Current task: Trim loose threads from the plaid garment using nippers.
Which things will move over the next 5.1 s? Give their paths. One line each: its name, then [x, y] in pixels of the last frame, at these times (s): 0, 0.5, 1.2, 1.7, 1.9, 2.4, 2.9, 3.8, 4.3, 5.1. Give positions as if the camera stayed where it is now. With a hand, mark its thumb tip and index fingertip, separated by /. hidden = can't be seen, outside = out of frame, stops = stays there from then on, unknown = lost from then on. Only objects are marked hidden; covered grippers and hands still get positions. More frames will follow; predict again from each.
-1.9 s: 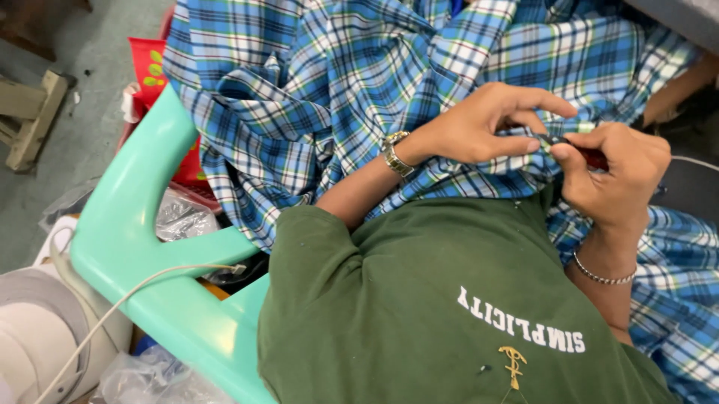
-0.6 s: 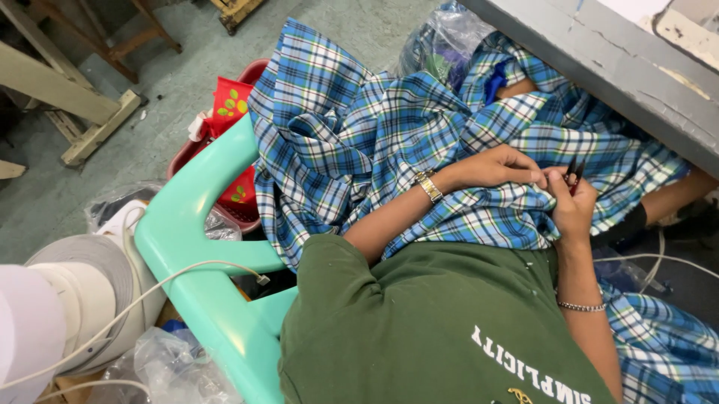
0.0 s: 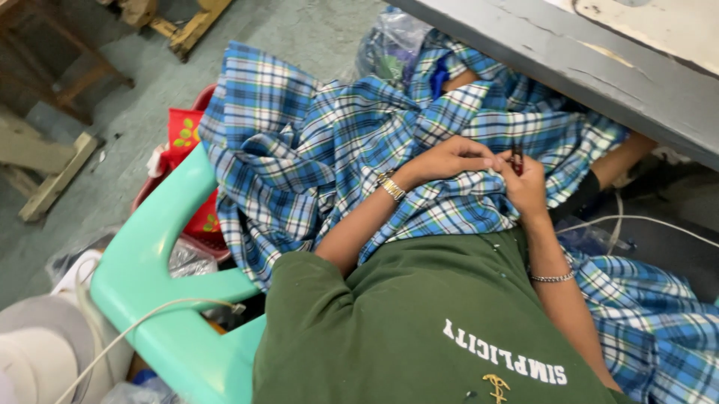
red-handled thread nippers: [517, 160] [514, 163] [513, 161] [514, 162] [513, 162] [547, 161] [583, 182] [552, 185] [581, 201] [533, 194]
left hand: [495, 160]/[504, 167] [496, 160]/[507, 170] [496, 159]/[507, 170] [496, 159]/[508, 170] [496, 159]/[508, 169] [485, 169]/[500, 148] [486, 154]/[502, 139] [497, 174]/[498, 179] [487, 191]/[509, 192] [480, 180]/[505, 183]
right hand: [496, 157]/[495, 158] [496, 160]/[492, 163] [496, 160]/[491, 164] [496, 161]/[492, 165] [496, 160]/[492, 165] [525, 153]/[518, 159] [563, 176]/[554, 175] [524, 175]/[534, 190] [572, 207]/[582, 190] [516, 199]/[537, 192]

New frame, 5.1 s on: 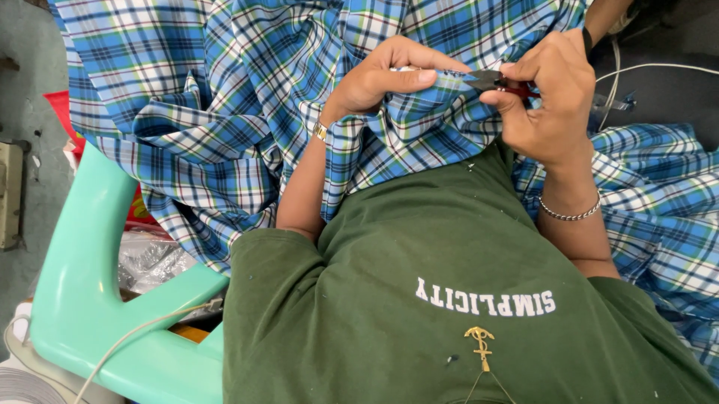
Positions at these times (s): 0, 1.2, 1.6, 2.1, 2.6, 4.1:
red-handled thread nippers: [506, 83] [500, 84] [500, 87] [500, 90] stops
left hand: [433, 82]/[468, 75] [442, 85]/[468, 79] [450, 88]/[466, 89] [458, 96]/[462, 96] [461, 100]/[460, 103] [465, 104]/[455, 108]
right hand: [483, 97]/[511, 77] [478, 97]/[506, 79] [474, 107]/[505, 81] [475, 113]/[503, 85] [468, 107]/[501, 86] [476, 108]/[501, 90]

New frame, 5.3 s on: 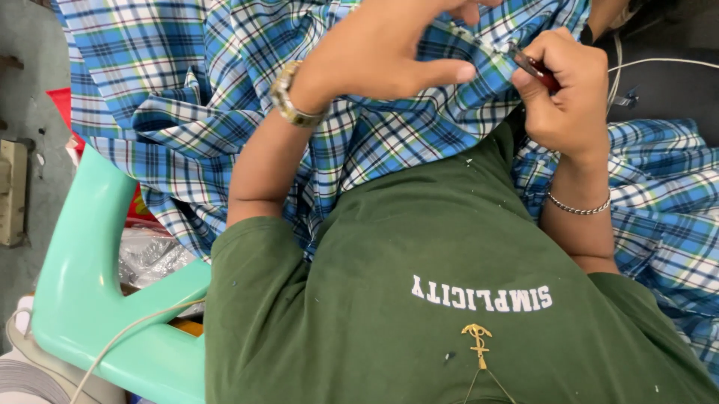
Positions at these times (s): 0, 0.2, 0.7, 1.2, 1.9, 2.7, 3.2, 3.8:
blue plaid garment: [286, 62] [299, 73] [309, 79] [306, 83] [302, 89] stops
red-handled thread nippers: [535, 68] [559, 60] [544, 55] [536, 65] [525, 82] stops
left hand: [479, 79]/[494, 13] [490, 50]/[479, 56] [491, 51]/[494, 46] [494, 70]/[499, 80] [498, 88]/[472, 106] [497, 87]/[475, 103] [493, 85]/[491, 97] [490, 86]/[491, 97]
right hand: [519, 71]/[530, 86] [539, 60]/[554, 77] [519, 72]/[541, 39] [511, 84]/[530, 52] [501, 98]/[512, 70] [500, 96]/[511, 66] stops

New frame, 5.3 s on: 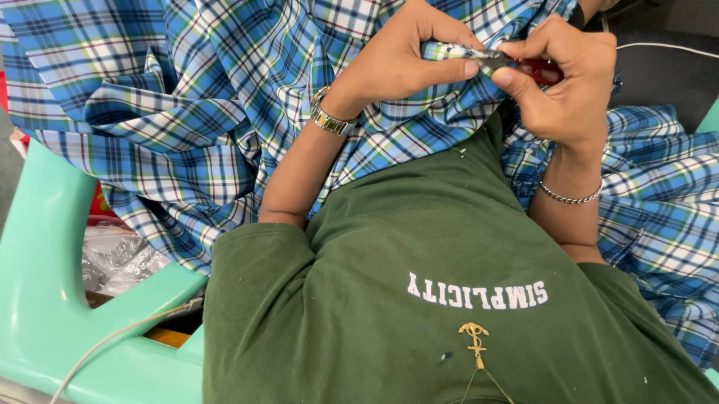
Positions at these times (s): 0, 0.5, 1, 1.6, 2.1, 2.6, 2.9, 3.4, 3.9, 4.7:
left hand: [483, 72]/[490, 72] [486, 73]/[485, 84] [489, 74]/[476, 90] [473, 57]/[479, 62] [471, 62]/[474, 75] [465, 60]/[478, 66] [465, 62]/[473, 66] [463, 64]/[473, 64] [465, 74]/[476, 73] [477, 85]/[479, 84]
right hand: [499, 73]/[508, 57] [495, 80]/[506, 57] [486, 84]/[503, 58] [493, 78]/[511, 46] [493, 75]/[505, 57] [489, 86]/[505, 58] [491, 76]/[502, 56] [489, 86]/[501, 60] stops

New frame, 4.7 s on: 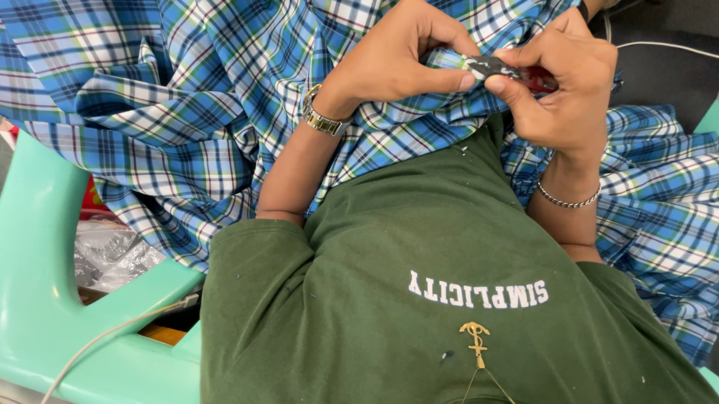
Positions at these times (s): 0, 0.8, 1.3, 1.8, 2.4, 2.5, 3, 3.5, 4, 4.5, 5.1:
red-handled thread nippers: [517, 74] [516, 74] [514, 75] [511, 75] [510, 78] [510, 78] [512, 76] [549, 46] [536, 64] [522, 63] [519, 66]
left hand: [481, 82]/[482, 81] [484, 81]/[482, 78] [486, 84]/[484, 81] [485, 88]/[485, 87] [485, 84]/[469, 87] [487, 85]/[471, 86] [485, 85]/[472, 84] [477, 68]/[468, 60] [473, 53]/[469, 46] [477, 55]/[473, 51] [479, 57]/[473, 50]
right hand: [489, 85]/[504, 62] [489, 87]/[506, 60] [484, 83]/[505, 68] [480, 86]/[502, 66] [477, 91]/[497, 64] [478, 89]/[497, 67] [484, 84]/[499, 67] [537, 57]/[531, 24] [505, 75]/[516, 63] [513, 80]/[513, 51] [511, 78]/[510, 56]

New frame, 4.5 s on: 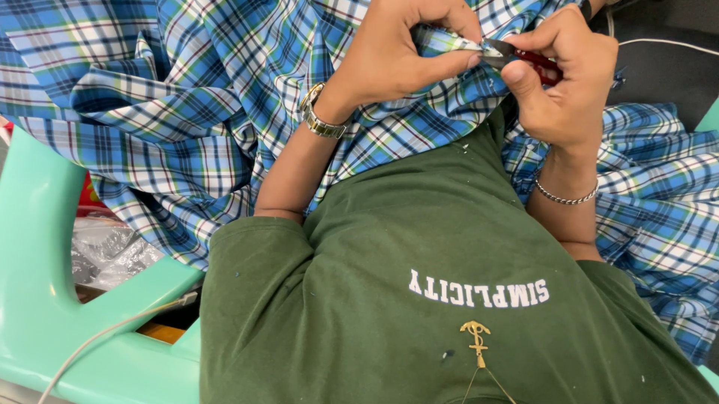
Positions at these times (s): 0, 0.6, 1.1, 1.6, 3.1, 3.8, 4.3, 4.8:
red-handled thread nippers: [524, 59] [521, 62] [517, 62] [519, 65] [524, 70] [516, 72] [539, 57] [534, 62]
left hand: [479, 50]/[474, 46] [480, 53]/[475, 46] [477, 55]/[473, 44] [480, 58]/[472, 47] [483, 64]/[473, 54] [489, 69]/[477, 68] [487, 63]/[474, 58] [451, 70]/[448, 53]
right hand: [515, 76]/[515, 46] [513, 74]/[512, 52] [510, 75]/[509, 54] [510, 78]/[511, 58] [511, 74]/[516, 65] [503, 79]/[513, 68] [522, 77]/[522, 41] [491, 79]/[508, 25]

